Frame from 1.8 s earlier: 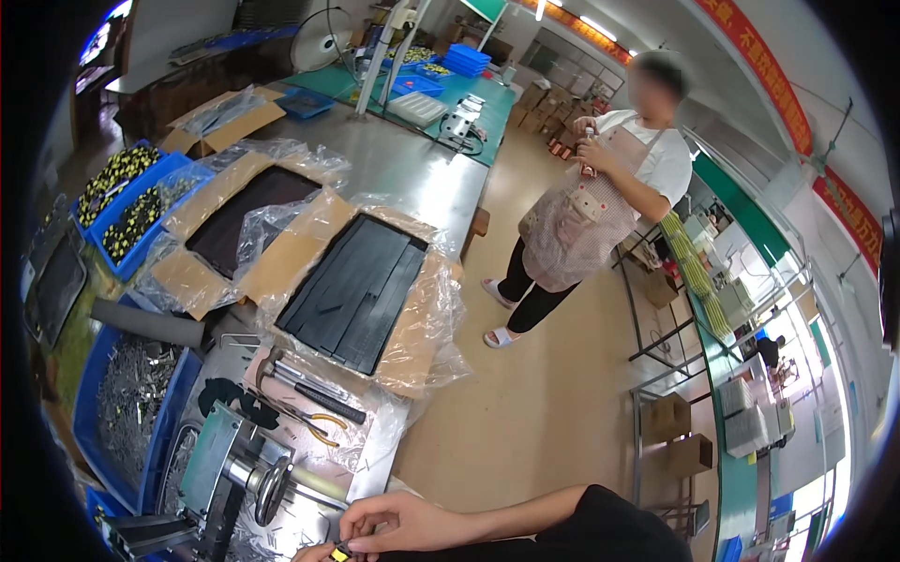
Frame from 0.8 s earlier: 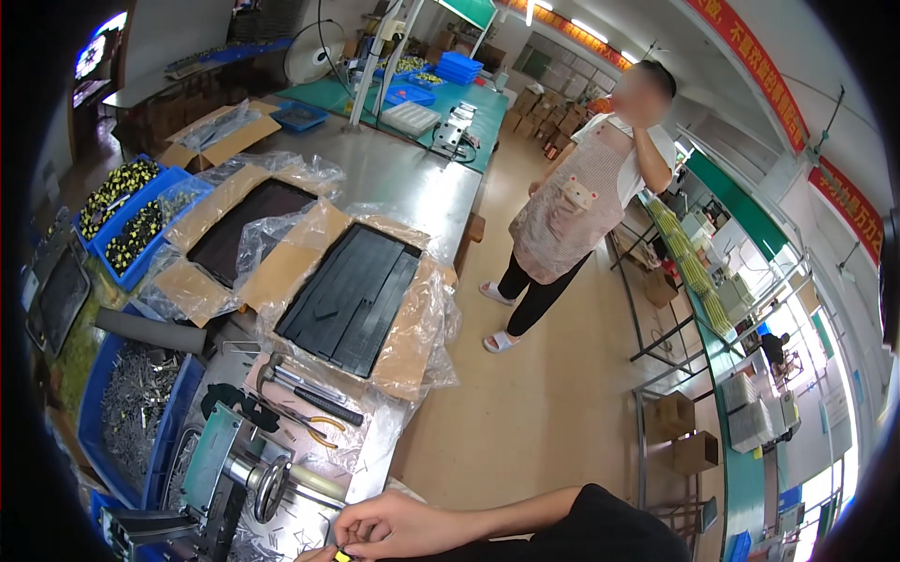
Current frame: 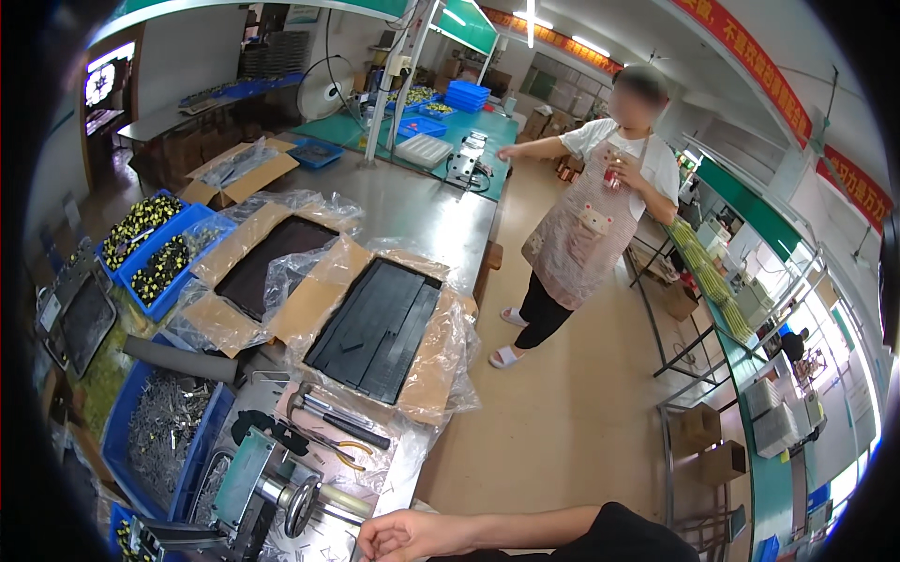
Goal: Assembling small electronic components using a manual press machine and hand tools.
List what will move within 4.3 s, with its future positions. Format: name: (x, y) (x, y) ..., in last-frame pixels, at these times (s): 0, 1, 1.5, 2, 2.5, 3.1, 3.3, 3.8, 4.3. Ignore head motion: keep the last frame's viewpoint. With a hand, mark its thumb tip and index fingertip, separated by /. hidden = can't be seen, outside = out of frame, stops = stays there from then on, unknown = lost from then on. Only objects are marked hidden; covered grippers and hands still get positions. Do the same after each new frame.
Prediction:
small black and yellow transformer component: hidden (343, 559) (343, 552) (354, 553) outside outside outside outside outside
press handwheel with cream handle: (301, 506) (301, 506) (301, 506) (301, 506) (301, 506) (301, 506) (322, 486) (352, 460) hidden
left hand: outside/(363, 561) outside/(332, 555) outside/(330, 554) outside/(335, 554) outside/(336, 558) outside outside outside outside
right hand: (374, 560)/(367, 560) (360, 561)/(343, 551) (357, 558)/(334, 541) (362, 558)/(342, 542) (367, 560)/(348, 545) (375, 546)/(356, 532) (356, 501)/(322, 466) (378, 485)/(342, 459) (377, 487)/(342, 458)

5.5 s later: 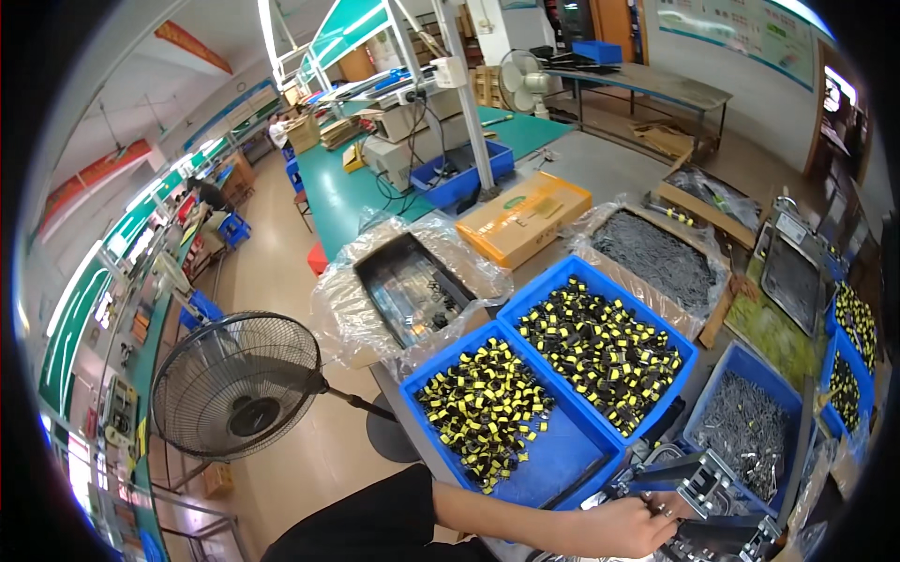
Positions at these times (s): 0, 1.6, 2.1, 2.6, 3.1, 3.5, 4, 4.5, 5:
left hand: (644, 533)/(650, 527) (675, 546)/(690, 535) outside/(600, 558) (604, 560)/(613, 550) (611, 548)/(622, 538) (588, 542)/(606, 524) (582, 550)/(601, 537) stops
right hand: outside outside outside/(607, 554) outside/(612, 561) outside/(617, 558) (604, 561)/(612, 556) stops

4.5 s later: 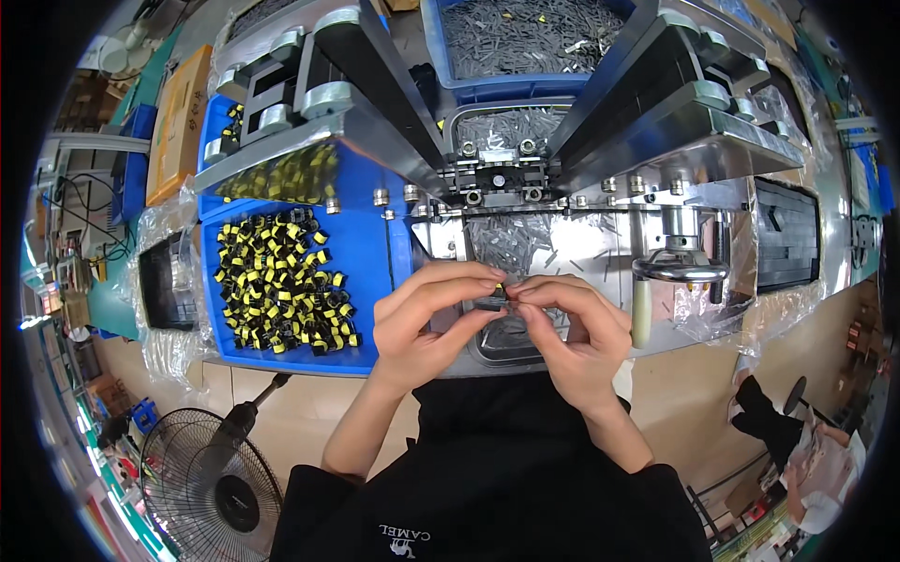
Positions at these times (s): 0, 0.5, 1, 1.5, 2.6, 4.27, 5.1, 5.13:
small black and yellow transformer component: (494, 296) (494, 297) (442, 292) (461, 291) (472, 296) (527, 314) (553, 292) (555, 289)
left hand: (491, 312)/(484, 284) (495, 313)/(486, 281) (418, 297)/(418, 275) (439, 293)/(443, 271) (448, 302)/(452, 282) (512, 322)/(514, 302) (532, 308)/(535, 288) (533, 307)/(537, 287)
right hand: (524, 308)/(526, 292) (523, 302)/(527, 287) (473, 304)/(481, 288) (491, 303)/(500, 291) (497, 311)/(505, 289) (536, 311)/(541, 298) (557, 284)/(556, 275) (559, 280)/(559, 271)

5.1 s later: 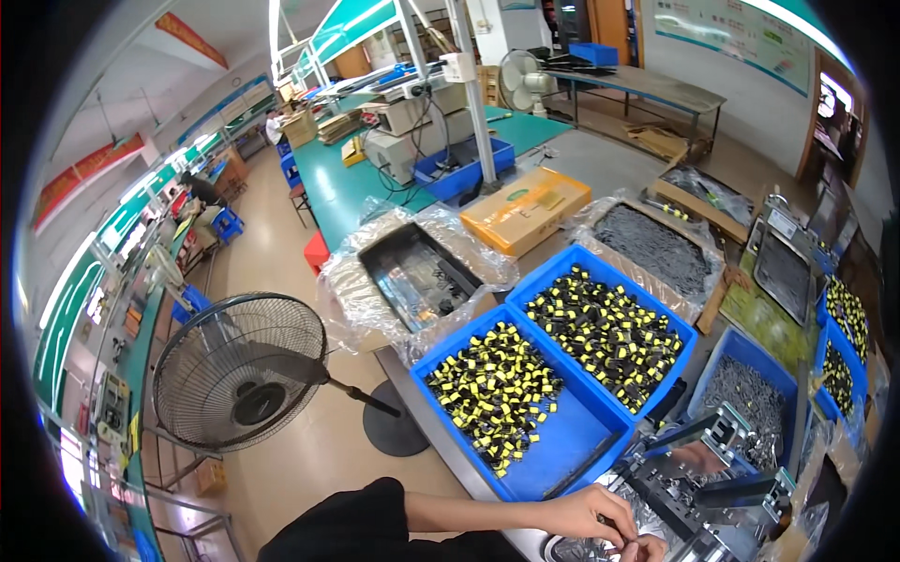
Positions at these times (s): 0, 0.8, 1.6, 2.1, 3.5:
small black and yellow transformer component: (629, 545) hidden hidden hidden (568, 423)
left hand: (615, 544)/(628, 536) (620, 548)/(628, 543) (609, 561)/(618, 553) (591, 524)/(598, 515) (554, 437)/(566, 410)
right hand: (631, 543)/(635, 540) (616, 559)/(638, 543) (620, 557)/(633, 543) outside outside

